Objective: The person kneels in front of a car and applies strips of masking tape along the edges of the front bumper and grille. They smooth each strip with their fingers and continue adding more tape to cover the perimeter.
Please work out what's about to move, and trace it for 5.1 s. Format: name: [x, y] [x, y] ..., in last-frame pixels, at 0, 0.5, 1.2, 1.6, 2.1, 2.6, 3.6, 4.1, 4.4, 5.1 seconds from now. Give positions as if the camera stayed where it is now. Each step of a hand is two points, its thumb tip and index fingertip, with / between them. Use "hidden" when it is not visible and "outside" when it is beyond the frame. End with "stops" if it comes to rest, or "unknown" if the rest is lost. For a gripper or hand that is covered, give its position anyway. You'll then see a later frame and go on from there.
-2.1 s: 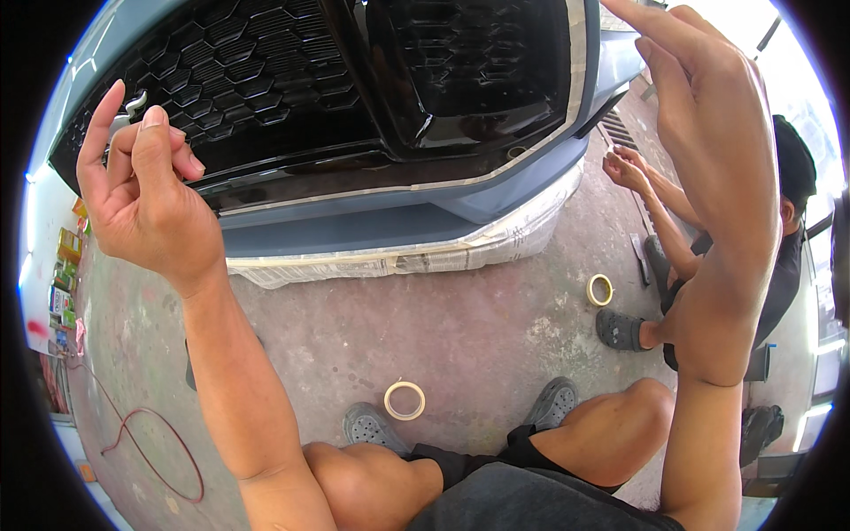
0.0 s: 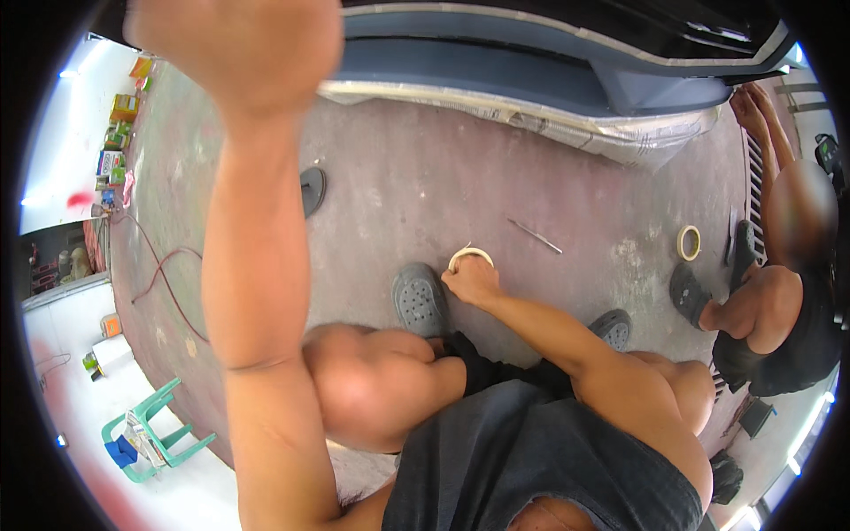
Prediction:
roll of masking tape: [470, 263] [455, 191] [467, 181] [450, 181] [452, 182] [463, 214] [494, 280] stops
short strip of masking tape: hidden hidden [440, 164] [418, 159] [409, 161] [427, 169] outside hidden hidden hidden
right hand: [447, 270]/[460, 274] [459, 229]/[461, 217] [467, 181]/[471, 160] [446, 177]/[441, 178] [433, 177]/[433, 175] [443, 168]/[443, 181] [525, 88]/[508, 79] unknown

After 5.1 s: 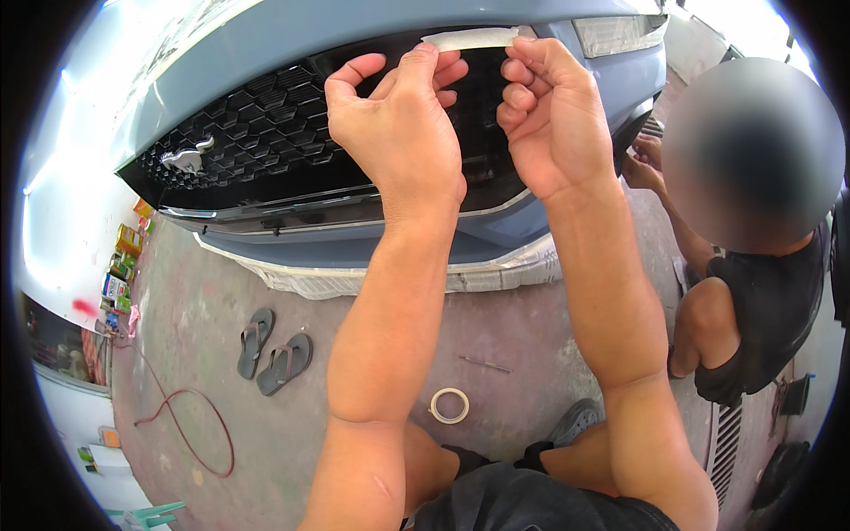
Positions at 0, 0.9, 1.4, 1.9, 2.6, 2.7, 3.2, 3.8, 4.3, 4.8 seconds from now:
short strip of masking tape: [470, 38] [458, 38] [442, 74] [475, 94] [476, 106] [482, 108] [457, 95] [468, 82] [468, 40] [465, 39]
left hand: [425, 45]/[382, 57] [423, 41]/[382, 47] [408, 77]/[357, 75] [439, 95]/[385, 78] [440, 89]/[383, 80] [441, 92]/[392, 85] [433, 94]/[383, 84] [431, 79]/[368, 69] [423, 40]/[371, 66] [421, 39]/[374, 71]
right hand: [523, 39]/[517, 50] [515, 42]/[504, 47] [538, 65]/[515, 67] [525, 97]/[515, 97] [519, 111]/[507, 120] [535, 108]/[519, 121] [530, 124]/[504, 121] [502, 92]/[492, 95] [513, 46]/[501, 55] [507, 43]/[503, 58]

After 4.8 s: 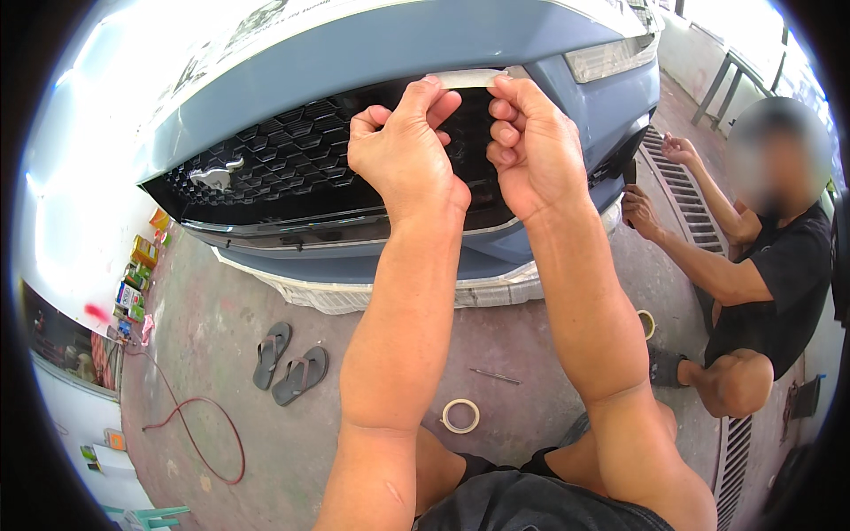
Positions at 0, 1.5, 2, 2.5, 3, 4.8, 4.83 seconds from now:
left hand: [430, 79]/[391, 107] [438, 78]/[400, 102] [443, 76]/[402, 100] [442, 77]/[403, 101] [440, 77]/[402, 101] [450, 78]/[408, 99] [449, 79]/[408, 100]
right hand: [502, 80]/[499, 94] [508, 77]/[499, 85] [511, 76]/[502, 85] [514, 76]/[505, 84] [514, 77]/[503, 87] [519, 77]/[514, 81] [518, 78]/[514, 82]

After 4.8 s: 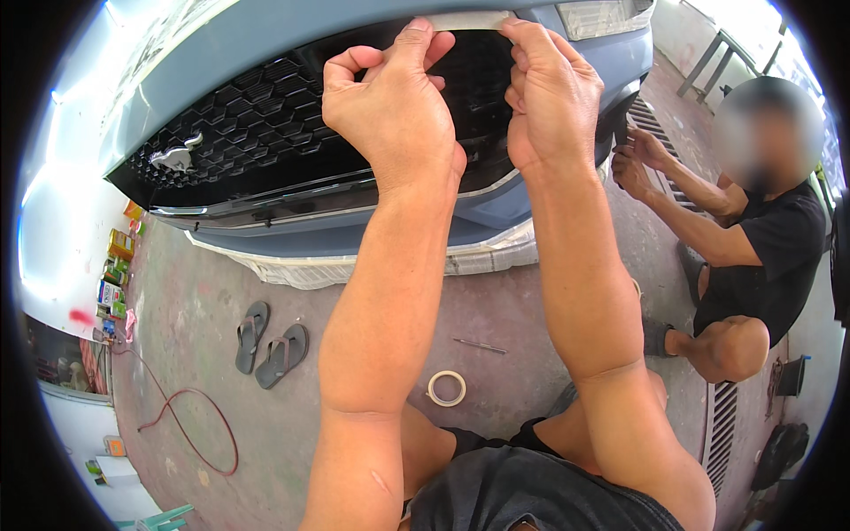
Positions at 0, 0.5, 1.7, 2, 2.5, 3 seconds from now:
right hand: [510, 22]/[504, 27] [514, 20]/[509, 30] [510, 19]/[505, 24] [511, 17]/[507, 18] [542, 21]/[524, 29] [565, 37]/[546, 37]

